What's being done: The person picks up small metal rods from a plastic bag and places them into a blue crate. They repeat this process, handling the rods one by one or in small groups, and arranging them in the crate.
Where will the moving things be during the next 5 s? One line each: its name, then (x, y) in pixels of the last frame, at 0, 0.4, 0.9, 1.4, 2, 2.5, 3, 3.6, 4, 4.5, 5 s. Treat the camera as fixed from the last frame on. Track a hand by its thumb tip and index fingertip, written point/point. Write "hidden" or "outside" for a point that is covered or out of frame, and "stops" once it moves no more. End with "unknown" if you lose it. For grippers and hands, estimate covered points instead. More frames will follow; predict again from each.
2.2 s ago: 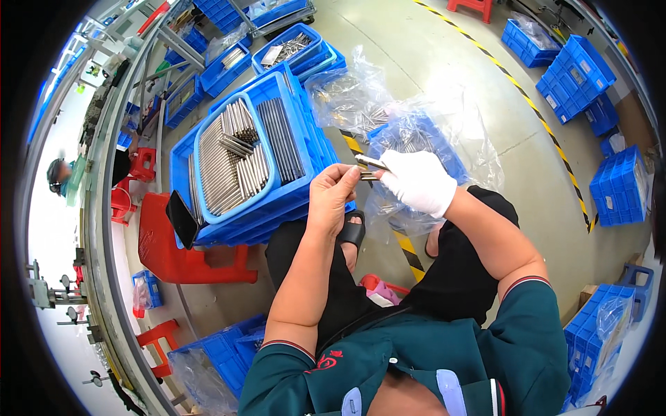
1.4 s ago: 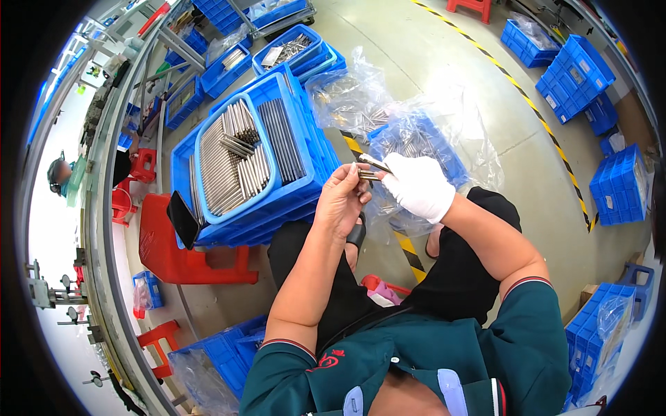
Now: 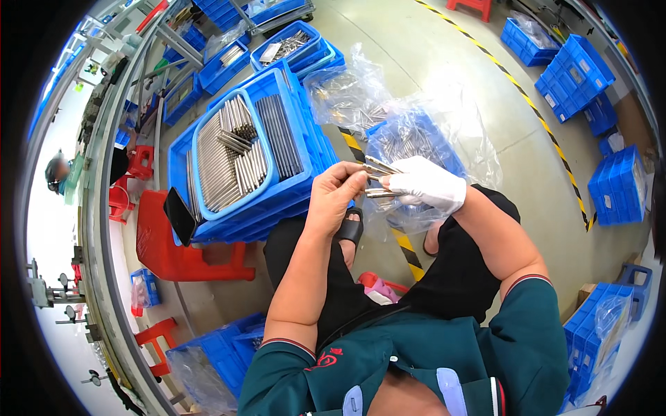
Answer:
bunch of small metal rods: (381, 178) (382, 180) (376, 185) (376, 189) (374, 193) (372, 204) (393, 160) (384, 170) (382, 202) (367, 177) (379, 160)
left hand: (362, 172)/(367, 172) (351, 167)/(356, 168) (360, 174)/(361, 176) (351, 168)/(355, 170) (353, 170)/(357, 175) (376, 170)/(383, 180) (364, 154)/(383, 143) (366, 157)/(377, 162) (369, 157)/(362, 158) (344, 151)/(342, 152) (341, 155)/(351, 164)
right hand: (384, 184)/(391, 194) (384, 186)/(396, 195) (377, 190)/(388, 194) (378, 196)/(390, 204) (375, 199)/(390, 205) (368, 216)/(373, 221) (381, 144)/(379, 154) (375, 137)/(373, 146) (374, 190)/(380, 209) (374, 182)/(371, 191) (381, 169)/(386, 179)

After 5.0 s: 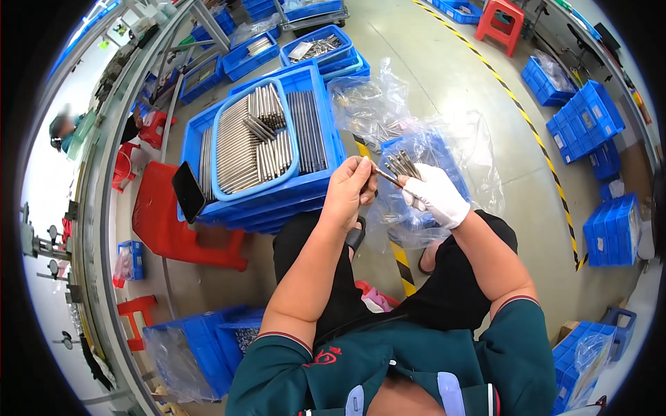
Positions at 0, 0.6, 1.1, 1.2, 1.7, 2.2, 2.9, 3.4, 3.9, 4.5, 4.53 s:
bunch of small metal rods: (401, 171) (399, 173) (404, 170) (398, 176) (394, 180) (396, 176) (396, 178) (395, 188) (399, 185) (389, 190) (389, 190)
left hand: (366, 160)/(373, 170) (372, 167)/(380, 171) (365, 165)/(370, 169) (370, 166)/(375, 171) (378, 174)/(379, 178) (374, 171)/(379, 175) (378, 173)/(380, 174) (377, 175)/(380, 176) (367, 168)/(370, 171) (380, 177)/(379, 179) (379, 177)/(379, 179)
right hand: (402, 179)/(403, 189) (402, 184)/(407, 188) (405, 182)/(409, 190) (401, 185)/(407, 191) (396, 188)/(405, 189) (398, 185)/(406, 186) (398, 186)/(404, 186) (398, 195)/(403, 199) (399, 189)/(405, 202) (389, 193)/(398, 202) (388, 193)/(398, 202)

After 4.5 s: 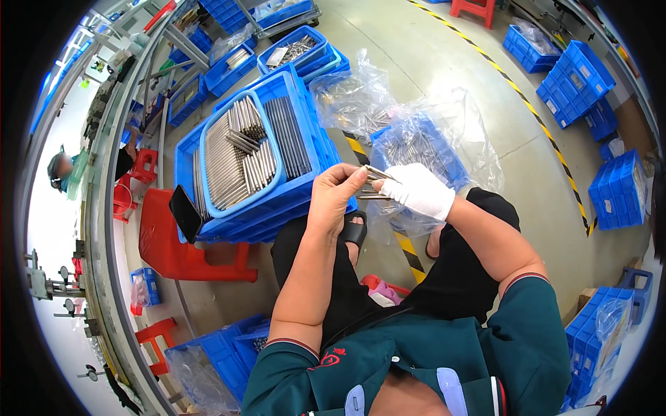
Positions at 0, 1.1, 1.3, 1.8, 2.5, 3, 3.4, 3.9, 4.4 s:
bunch of small metal rods: (377, 183) (378, 184) (380, 183) (378, 193) (378, 192) (379, 191) (380, 187) (387, 206) (389, 186)
left hand: (364, 171)/(365, 174) (363, 172)/(369, 169) (366, 172)/(369, 169) (362, 171)/(364, 171) (359, 171)/(367, 169) (365, 172)/(369, 173) (349, 160)/(358, 163) (364, 157)/(376, 164) (381, 163)/(395, 155)
right hand: (376, 186)/(388, 194) (379, 185)/(389, 190) (379, 186)/(388, 189) (378, 196)/(390, 198) (377, 194)/(391, 199) (377, 192)/(392, 197) (381, 194)/(389, 201) (374, 203)/(379, 207) (378, 146)/(377, 151)

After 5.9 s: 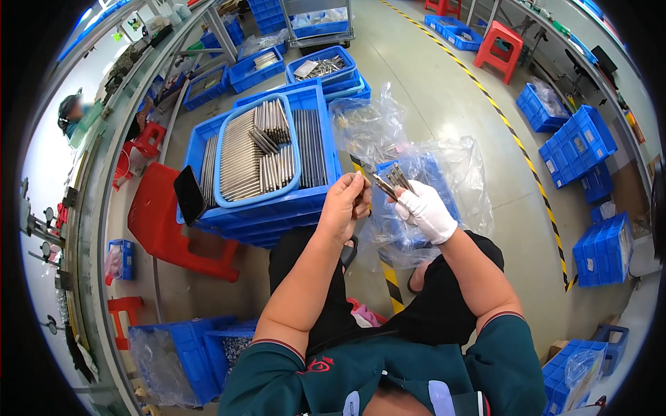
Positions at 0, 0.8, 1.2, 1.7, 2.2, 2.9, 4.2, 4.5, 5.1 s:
bunch of small metal rods: (394, 184) (391, 187) (386, 193) (388, 191) (391, 196) (393, 197) (385, 213) (388, 213) (389, 222)
left hand: (359, 174)/(366, 185) (371, 186)/(371, 193) (371, 193)/(370, 198) (372, 191)/(374, 196) (366, 186)/(369, 194) (365, 191)/(366, 191) (375, 200)/(375, 201) stops
right hand: (397, 190)/(395, 202) (394, 196)/(400, 195) (391, 199)/(397, 199) (392, 195)/(397, 196) (393, 203)/(398, 207) (395, 201)/(399, 212) (385, 214)/(395, 221) (387, 215)/(397, 225) (393, 220)/(399, 229)

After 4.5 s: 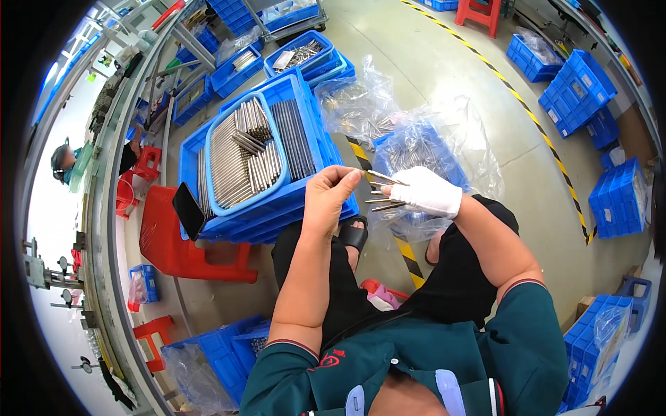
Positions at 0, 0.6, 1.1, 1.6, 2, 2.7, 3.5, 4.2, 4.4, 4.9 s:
bunch of small metal rods: (385, 191) (388, 200) (286, 131) (253, 135) (259, 135) (261, 127) (253, 142) (251, 131) stops
left hand: (361, 176)/(362, 176) (364, 179)/(365, 178) (385, 181)/(384, 185) (376, 180)/(376, 185) (370, 178)/(371, 180) (374, 179)/(375, 176) (374, 181)/(372, 178) (376, 183)/(373, 178) (376, 183)/(373, 181) (374, 183)/(373, 175)
right hand: (383, 194)/(397, 202) (391, 198)/(400, 206) (295, 141)/(303, 132) (273, 132)/(275, 130) (260, 143)/(264, 137) (263, 128)/(271, 129) (256, 148)/(257, 141) (242, 136)/(248, 129) (254, 116)/(260, 110) (263, 125)/(265, 122)

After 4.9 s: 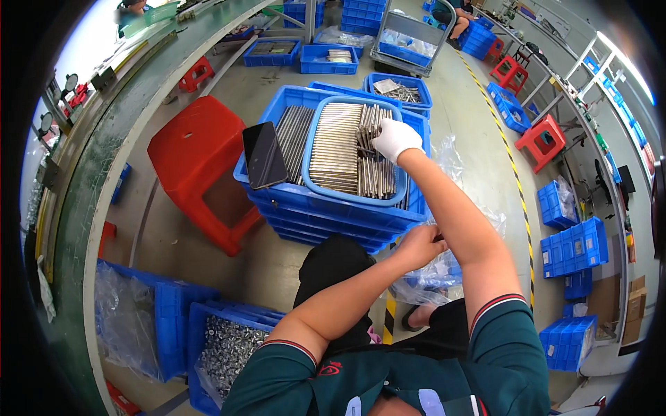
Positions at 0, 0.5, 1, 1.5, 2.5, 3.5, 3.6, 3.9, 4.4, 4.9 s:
left hand: (446, 245)/(444, 238) (447, 247)/(445, 241) (449, 245)/(447, 237) (449, 244)/(445, 239) (447, 245)/(441, 241) (449, 251)/(446, 252) (449, 253)/(446, 253) (447, 252)/(440, 253) stops
right hand: (383, 138)/(382, 135) (370, 145)/(369, 135) (374, 143)/(368, 139) (378, 135)/(377, 132) (392, 127)/(387, 117) (434, 266)/(435, 265) (429, 265)/(429, 264) (420, 251)/(419, 252) (411, 250)/(410, 253) (417, 259)/(416, 260)

